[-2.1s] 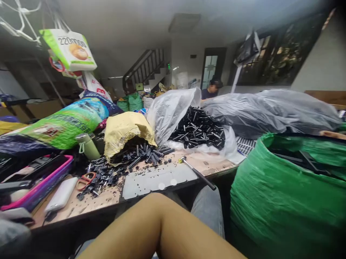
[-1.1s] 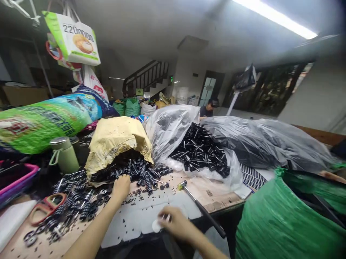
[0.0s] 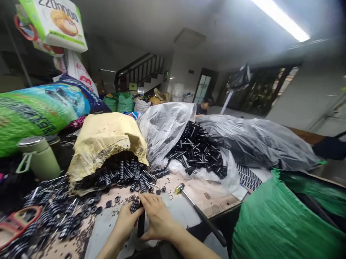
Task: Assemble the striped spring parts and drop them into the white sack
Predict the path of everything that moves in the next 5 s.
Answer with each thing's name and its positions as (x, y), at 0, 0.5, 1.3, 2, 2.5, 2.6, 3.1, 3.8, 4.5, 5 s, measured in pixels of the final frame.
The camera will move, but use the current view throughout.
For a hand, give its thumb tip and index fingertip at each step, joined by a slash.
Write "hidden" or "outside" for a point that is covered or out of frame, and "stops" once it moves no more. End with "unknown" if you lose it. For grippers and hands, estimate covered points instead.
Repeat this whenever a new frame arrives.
small hammer with yellow-green head: (198, 211) (198, 211) (198, 211) (185, 213) (167, 220) (162, 220) (172, 214) (188, 213) (200, 212) (200, 212)
striped spring roller: (135, 205) (129, 225) (143, 223) (142, 223) (140, 220) (140, 224) (145, 219) hidden hidden hidden
long black plastic housing: (141, 222) (143, 226) (144, 221) (146, 222) (140, 219) (140, 223) (147, 217) hidden hidden hidden
striped spring roller: hidden hidden hidden hidden hidden hidden hidden (149, 186) (132, 218) (132, 218)
long black plastic housing: hidden hidden hidden hidden hidden hidden hidden hidden (143, 202) (143, 222)
left hand: (147, 203)/(142, 206) (133, 199)/(139, 199) (144, 223)/(147, 207) (136, 228)/(148, 218) (153, 236)/(150, 214) (159, 244)/(151, 214) (141, 236)/(150, 219) (145, 194)/(153, 192) (147, 203)/(141, 209) (137, 195)/(142, 191)
right hand: (141, 241)/(140, 192) outside/(146, 198) (140, 238)/(145, 204) (187, 212)/(187, 220) (169, 226)/(170, 241) (164, 226)/(163, 239) (173, 215)/(175, 226) (172, 166)/(168, 167) (142, 216)/(148, 184) outside/(145, 194)

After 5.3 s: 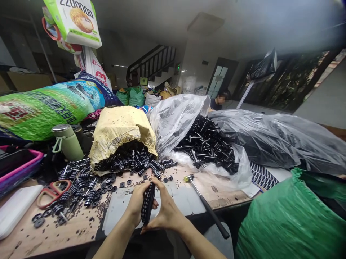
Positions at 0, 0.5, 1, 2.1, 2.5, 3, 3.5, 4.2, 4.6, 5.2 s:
small hammer with yellow-green head: (205, 204) (205, 204) (198, 192) (150, 216) (195, 192) (205, 201) stops
striped spring roller: (145, 204) (156, 199) hidden (147, 205) (157, 249) hidden hidden hidden hidden hidden
long black plastic housing: (151, 203) (158, 198) hidden (147, 204) (157, 249) hidden hidden hidden hidden hidden
striped spring roller: hidden hidden hidden hidden hidden (141, 178) (143, 189) (140, 188) (132, 199) (119, 196)
long black plastic housing: hidden hidden hidden hidden hidden hidden hidden (150, 185) (158, 198) (170, 192)
right hand: (145, 230)/(154, 179) (156, 202)/(156, 188) (200, 195)/(201, 193) (153, 215)/(155, 221) (194, 192)/(199, 197) (178, 181)/(178, 182) (185, 164)/(186, 162) (151, 192)/(148, 169) (157, 213)/(159, 179) (142, 177)/(140, 179)

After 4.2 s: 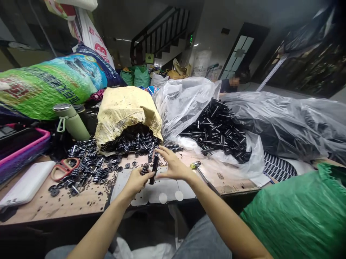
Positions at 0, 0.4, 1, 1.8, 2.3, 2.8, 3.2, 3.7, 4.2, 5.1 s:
small hammer with yellow-green head: (207, 181) (207, 181) (207, 181) (207, 181) (207, 181) (207, 181) (207, 181) (207, 181) (207, 181) (175, 195)
striped spring roller: (144, 170) (136, 181) (124, 177) (143, 183) (146, 193) (144, 189) (149, 191) (152, 193) (159, 185) (152, 184)
long black plastic housing: (154, 169) (163, 181) (174, 176) (174, 176) (162, 180) (155, 188) (151, 190) (154, 191) (160, 184) (156, 183)
left hand: (156, 173)/(152, 176) (138, 167)/(141, 168) (129, 173)/(132, 168) (148, 180)/(149, 169) (153, 177)/(154, 177) (149, 172)/(153, 168) (155, 173)/(156, 172) (158, 173)/(159, 178) (159, 188)/(163, 178) (151, 190)/(158, 181)
right hand: (155, 176)/(153, 154) (161, 194)/(164, 163) (146, 160)/(145, 161) (148, 175)/(146, 175) (165, 193)/(164, 192) (152, 208)/(157, 165) (149, 213)/(157, 170) (151, 210)/(157, 171) (158, 194)/(161, 173) (179, 196)/(180, 205)

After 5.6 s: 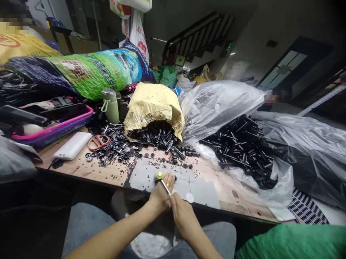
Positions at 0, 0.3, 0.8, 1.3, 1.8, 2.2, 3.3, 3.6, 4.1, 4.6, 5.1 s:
small hammer with yellow-green head: (170, 194) (197, 182) (207, 185) (213, 195) stops
striped spring roller: hidden hidden (123, 144) (132, 166) (146, 170) (146, 172) (133, 166) (135, 168) (127, 165) (131, 167) (130, 162)
small black plastic wheel: hidden hidden hidden hidden (157, 160) (157, 163) (144, 156) (144, 160) hidden hidden hidden
left hand: (172, 188)/(175, 176) (174, 206)/(181, 199) (123, 153)/(126, 150) (133, 168)/(135, 164) (151, 168)/(152, 170) (151, 171)/(152, 173) (138, 165)/(140, 161) (141, 167)/(143, 162) (132, 162)/(134, 159) (137, 165)/(139, 158) (136, 160)/(137, 157)
right hand: (171, 194)/(169, 202) (198, 186)/(198, 194) (205, 184)/(208, 184) (154, 155)/(152, 155) (155, 163)/(156, 159) (155, 166)/(155, 162) (144, 152)/(145, 156) (145, 155)/(146, 161) (140, 156)/(138, 152) (141, 161)/(138, 158) (152, 149)/(150, 146)

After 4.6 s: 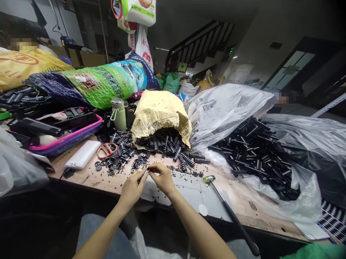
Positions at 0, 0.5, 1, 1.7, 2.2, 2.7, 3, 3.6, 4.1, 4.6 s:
striped spring roller: (140, 178) (139, 173) (146, 177) (150, 176) (144, 178) (154, 175) (158, 177) (162, 179) (164, 178) (165, 170)
small black plastic wheel: hidden (161, 155) (153, 170) (153, 172) hidden hidden hidden hidden hidden hidden
left hand: (146, 176)/(148, 168) (145, 170)/(146, 167) (153, 175)/(154, 169) (154, 175)/(154, 166) (148, 175)/(149, 171) (159, 174)/(161, 167) (162, 178)/(164, 170) (166, 179)/(165, 171) (168, 179)/(166, 170) (174, 168)/(170, 167)
right hand: (150, 172)/(147, 168) (160, 158)/(158, 155) (155, 174)/(151, 170) (161, 179)/(153, 174) (165, 158)/(162, 157) (162, 172)/(159, 167) (167, 175)/(162, 170) (199, 165)/(205, 153) (244, 157)/(252, 154) (211, 161)/(206, 158)

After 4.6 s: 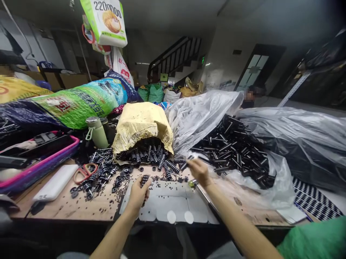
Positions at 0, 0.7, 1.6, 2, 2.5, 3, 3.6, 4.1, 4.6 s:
small hammer with yellow-green head: (207, 201) (207, 201) (207, 201) (209, 205) (188, 215) (175, 207) (200, 189) (196, 191) (201, 200)
striped spring roller: (144, 183) (139, 197) (158, 202) (161, 202) (159, 205) (157, 199) hidden hidden hidden
long black plastic housing: (187, 164) (148, 200) (161, 201) (165, 201) (159, 204) (155, 199) hidden hidden hidden
left hand: (152, 179)/(151, 178) (143, 181)/(148, 177) (161, 202)/(164, 192) (158, 206)/(166, 201) (171, 219)/(170, 200) (179, 228)/(170, 197) (169, 258)/(173, 244) (35, 256)/outside outside
right hand: (191, 164)/(187, 162) (144, 225)/(150, 178) (155, 214)/(160, 186) (211, 205)/(215, 212) (190, 221)/(190, 230) (177, 213)/(177, 219) (200, 192)/(203, 196) (191, 194)/(194, 188) (180, 201)/(181, 195)

